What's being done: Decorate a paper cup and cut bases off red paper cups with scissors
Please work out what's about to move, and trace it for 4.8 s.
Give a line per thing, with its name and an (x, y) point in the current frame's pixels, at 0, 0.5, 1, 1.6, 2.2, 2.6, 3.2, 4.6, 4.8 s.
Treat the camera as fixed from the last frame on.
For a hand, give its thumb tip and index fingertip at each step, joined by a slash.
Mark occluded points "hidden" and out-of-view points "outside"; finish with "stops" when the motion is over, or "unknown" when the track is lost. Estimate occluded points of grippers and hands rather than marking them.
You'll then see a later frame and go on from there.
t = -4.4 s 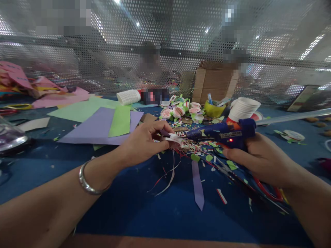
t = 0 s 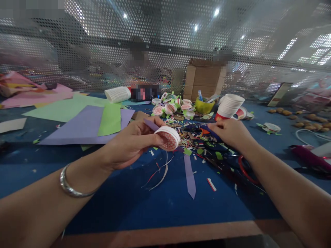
red-patterned paper cup base: (168, 138) (166, 137) (168, 139) (174, 148) (176, 161) (177, 166) (177, 167) (171, 147) (171, 147)
small green paper piece: (219, 156) (219, 156) (220, 157) (191, 151) (186, 155) (184, 159) (184, 161) (175, 138) (175, 139)
left hand: (171, 139)/(166, 133) (170, 140)/(166, 131) (171, 143)/(167, 134) (181, 153)/(176, 144) (184, 167)/(180, 159) (186, 173)/(179, 166) (188, 175)/(179, 167) (174, 149)/(171, 144) (173, 149)/(172, 143)
right hand: (208, 126)/(212, 132) (217, 149)/(216, 149) (222, 154)/(222, 154) (196, 156)/(200, 149) (190, 160)/(194, 153) (186, 164)/(191, 156) (185, 167)/(189, 157) (190, 153)/(187, 151) (188, 153)/(185, 149)

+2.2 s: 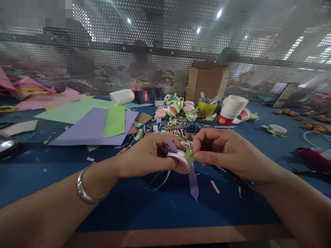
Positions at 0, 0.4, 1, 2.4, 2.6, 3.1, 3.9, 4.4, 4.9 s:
red-patterned paper cup base: (179, 162) (180, 167) (180, 168) (174, 148) stops
small green paper piece: (189, 156) (187, 160) (187, 163) (178, 140) (178, 141) (178, 141) (176, 139) stops
left hand: (186, 168)/(183, 160) (189, 175)/(182, 168) (191, 176)/(182, 168) (177, 151)/(174, 145) (176, 151)/(175, 145) (178, 150)/(174, 144) (175, 148)/(171, 142) (178, 149)/(174, 143) (180, 153)/(174, 142)
right hand: (192, 162)/(196, 154) (188, 166)/(194, 157) (188, 168)/(191, 158) (192, 154)/(189, 153) (190, 154)/(187, 150) (190, 154)/(189, 152) (206, 152)/(203, 153) (203, 147)/(202, 148) (199, 144)/(193, 142)

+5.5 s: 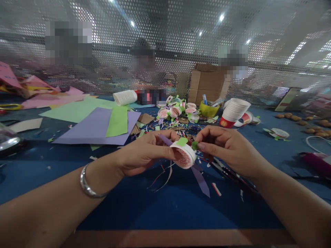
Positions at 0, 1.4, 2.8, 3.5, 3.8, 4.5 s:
red-patterned paper cup base: (184, 154) (183, 149) (186, 146) (186, 150) (182, 146) (182, 149)
small green paper piece: (182, 142) (182, 140) (184, 140) (182, 135) (177, 131) (179, 135)
small green paper piece: (194, 145) (196, 144) (198, 137) (196, 137) (193, 134) (192, 137)
left hand: (185, 157)/(180, 146) (187, 153)/(179, 145) (192, 153)/(177, 147) (195, 149)/(184, 145) (189, 142)/(179, 142) (187, 144)/(177, 145)
right hand: (195, 144)/(196, 146) (195, 148)/(198, 146) (196, 141)/(197, 145) (196, 140)/(194, 141) (192, 141)/(190, 140) (193, 145)/(188, 140)

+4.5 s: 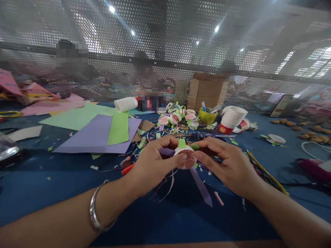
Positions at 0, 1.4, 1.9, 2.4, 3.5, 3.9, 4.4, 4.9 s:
red-patterned paper cup base: (185, 158) (185, 160) (186, 161) (187, 163) (188, 165) (186, 166) (177, 152) (179, 156)
small green paper piece: (182, 144) (181, 147) (183, 146) (184, 148) hidden hidden (172, 163) (173, 165)
small green paper piece: (195, 146) (194, 149) (195, 149) (194, 150) hidden hidden (186, 157) (186, 160)
left hand: (191, 154)/(181, 154) (192, 155)/(177, 141) (191, 155)/(180, 138) (190, 156)/(187, 144) (188, 154)/(193, 149) (184, 156)/(190, 155) (178, 146)/(181, 147) (182, 150)/(183, 151)
right hand: (196, 154)/(190, 149) (194, 157)/(189, 155) (194, 157)/(191, 156) (195, 159)/(192, 160) (198, 158)/(190, 158) (193, 159)/(190, 163) (198, 158)/(192, 145) (199, 166)/(190, 161)

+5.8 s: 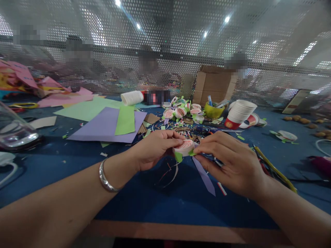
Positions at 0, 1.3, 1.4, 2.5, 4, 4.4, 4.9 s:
red-patterned paper cup base: (184, 147) (186, 150) (186, 150) (184, 156) (191, 141) stops
small green paper piece: (178, 157) (179, 160) (179, 160) (176, 164) (191, 154) (194, 153) (194, 154)
small green paper piece: (192, 153) (194, 156) (194, 156) (191, 163) hidden hidden hidden
left hand: (187, 141)/(188, 142) (187, 143)/(189, 143) (187, 143)/(189, 144) (188, 148)/(190, 148) (195, 150)/(196, 139) (196, 147)/(191, 138) (197, 148)/(190, 136)
right hand: (199, 156)/(196, 154) (197, 158)/(191, 150) (196, 158)/(191, 151) (198, 162)/(190, 157) (201, 153)/(194, 148) (202, 153)/(195, 147) (202, 150)/(197, 150)

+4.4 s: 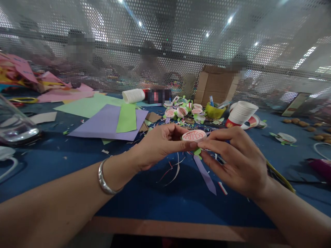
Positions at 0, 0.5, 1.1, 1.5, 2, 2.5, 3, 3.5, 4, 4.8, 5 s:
red-patterned paper cup base: (194, 138) (194, 138) (195, 138) (196, 138) (197, 139) (197, 140) (195, 144) (198, 147) (199, 149) (194, 148) (192, 142)
small green paper piece: (197, 152) (197, 153) (197, 152) (197, 151) (196, 150) (198, 147) (193, 147) (195, 149) (195, 150) (191, 157) hidden
left hand: (200, 146)/(194, 137) (200, 147)/(193, 135) (200, 151)/(191, 136) (200, 153)/(191, 135) (201, 162)/(197, 136) (199, 152)/(197, 138) (197, 150)/(195, 141) (199, 152)/(199, 145) (202, 156)/(201, 147) (194, 144)/(193, 135) (190, 142)/(186, 127)
right hand: (205, 152)/(199, 146) (205, 149)/(201, 149) (205, 152)/(204, 151) (204, 152)/(205, 149) (203, 152)/(202, 145) (204, 151)/(201, 140) (210, 148)/(204, 138) (210, 152)/(205, 147) (209, 153)/(206, 148) (206, 154)/(203, 144) (211, 146)/(205, 138)

